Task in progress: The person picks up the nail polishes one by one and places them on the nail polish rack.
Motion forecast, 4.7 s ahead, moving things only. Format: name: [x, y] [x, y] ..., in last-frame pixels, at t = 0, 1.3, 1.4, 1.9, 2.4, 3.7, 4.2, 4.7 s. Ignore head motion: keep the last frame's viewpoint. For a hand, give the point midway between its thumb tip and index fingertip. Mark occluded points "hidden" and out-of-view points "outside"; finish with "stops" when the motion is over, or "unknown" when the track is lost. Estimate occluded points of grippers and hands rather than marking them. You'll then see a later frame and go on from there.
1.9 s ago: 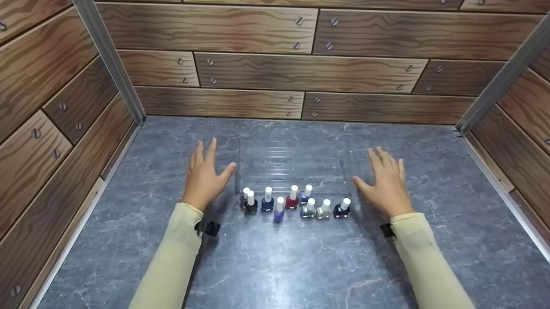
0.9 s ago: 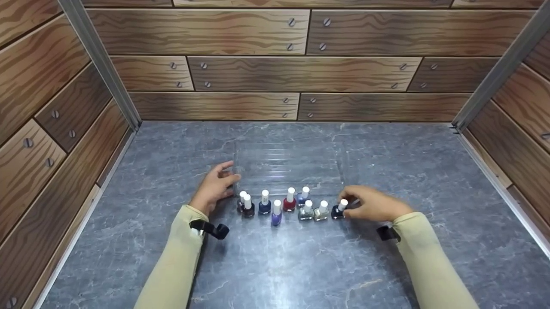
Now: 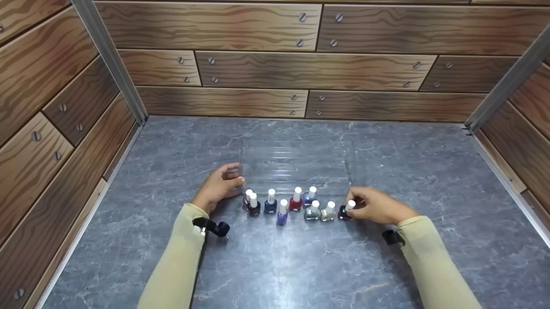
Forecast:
black nail polish bottle: [346, 210] [345, 209] [345, 208] [352, 184] [371, 153] [347, 148] stops
right hand: [354, 215] [351, 212] [351, 211] [360, 188] [379, 155] [354, 150] [377, 153] [377, 167]

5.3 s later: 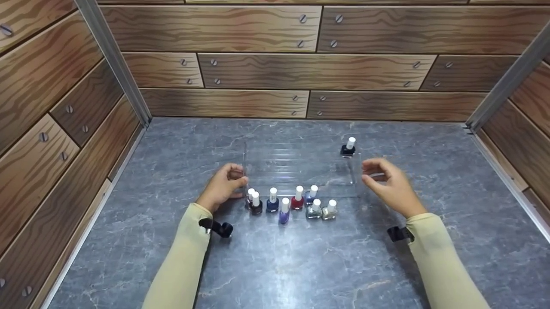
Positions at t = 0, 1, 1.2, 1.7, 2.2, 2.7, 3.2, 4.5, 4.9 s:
pale gold nail polish bottle: [330, 210] [330, 210] [330, 210] [330, 210] [330, 210] [328, 211] [329, 211] [335, 188] [338, 178]
right hand: [367, 174] [362, 181] [361, 182] [353, 191] [340, 209] [336, 213] [338, 215] [343, 192] [344, 181]

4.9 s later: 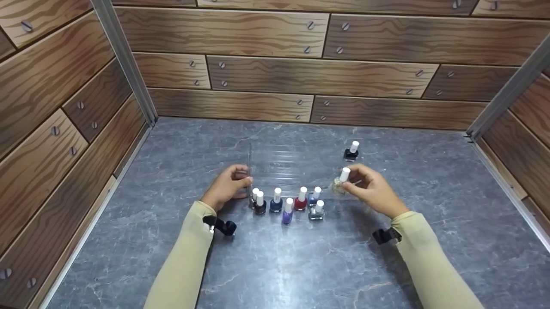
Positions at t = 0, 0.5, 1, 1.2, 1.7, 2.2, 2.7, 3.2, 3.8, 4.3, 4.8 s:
pale gold nail polish bottle: [341, 180] [338, 171] [336, 161] [334, 159] [327, 152] [316, 148] [308, 147] stops
right hand: [347, 184] [344, 176] [342, 166] [341, 164] [334, 156] [324, 153] [317, 151] [313, 153] [350, 157] [362, 172] [357, 178]

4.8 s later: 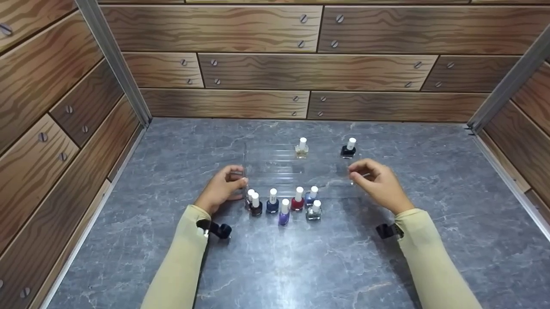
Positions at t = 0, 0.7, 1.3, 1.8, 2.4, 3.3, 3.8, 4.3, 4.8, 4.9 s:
silver-green glitter nail polish bottle: [314, 210] [314, 210] [314, 210] [314, 210] [314, 210] [315, 213] [317, 207] [322, 170] [326, 147] [325, 148]
right hand: [355, 176] [353, 178] [354, 179] [349, 184] [324, 212] [323, 217] [324, 211] [329, 175] [334, 152] [334, 153]

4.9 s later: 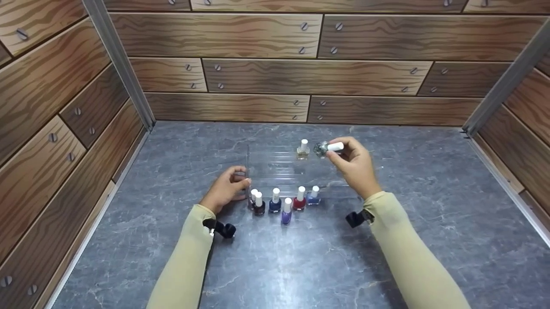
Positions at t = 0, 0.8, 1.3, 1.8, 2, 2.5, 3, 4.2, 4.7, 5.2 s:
silver-green glitter nail polish bottle: [326, 149] [302, 150] [293, 148] [277, 146] [273, 147] [267, 149] [263, 151] stops
right hand: [334, 154] [310, 156] [301, 154] [287, 150] [282, 151] [275, 154] [271, 155] [330, 163] [361, 174] [358, 181]

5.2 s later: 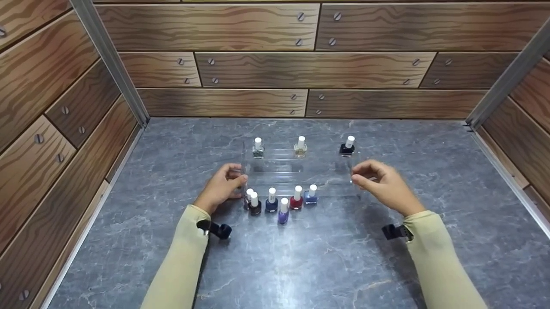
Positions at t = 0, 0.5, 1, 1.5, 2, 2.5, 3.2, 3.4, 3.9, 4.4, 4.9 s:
light blue nail polish bottle: [311, 196] [311, 196] [311, 196] [311, 196] [308, 197] [308, 200] [308, 200] [308, 199] [309, 199] [325, 178] [350, 158]
right hand: [357, 179] [352, 184] [350, 188] [330, 199] [318, 200] [316, 202] [316, 204] [316, 203] [317, 203] [332, 183] [358, 163]

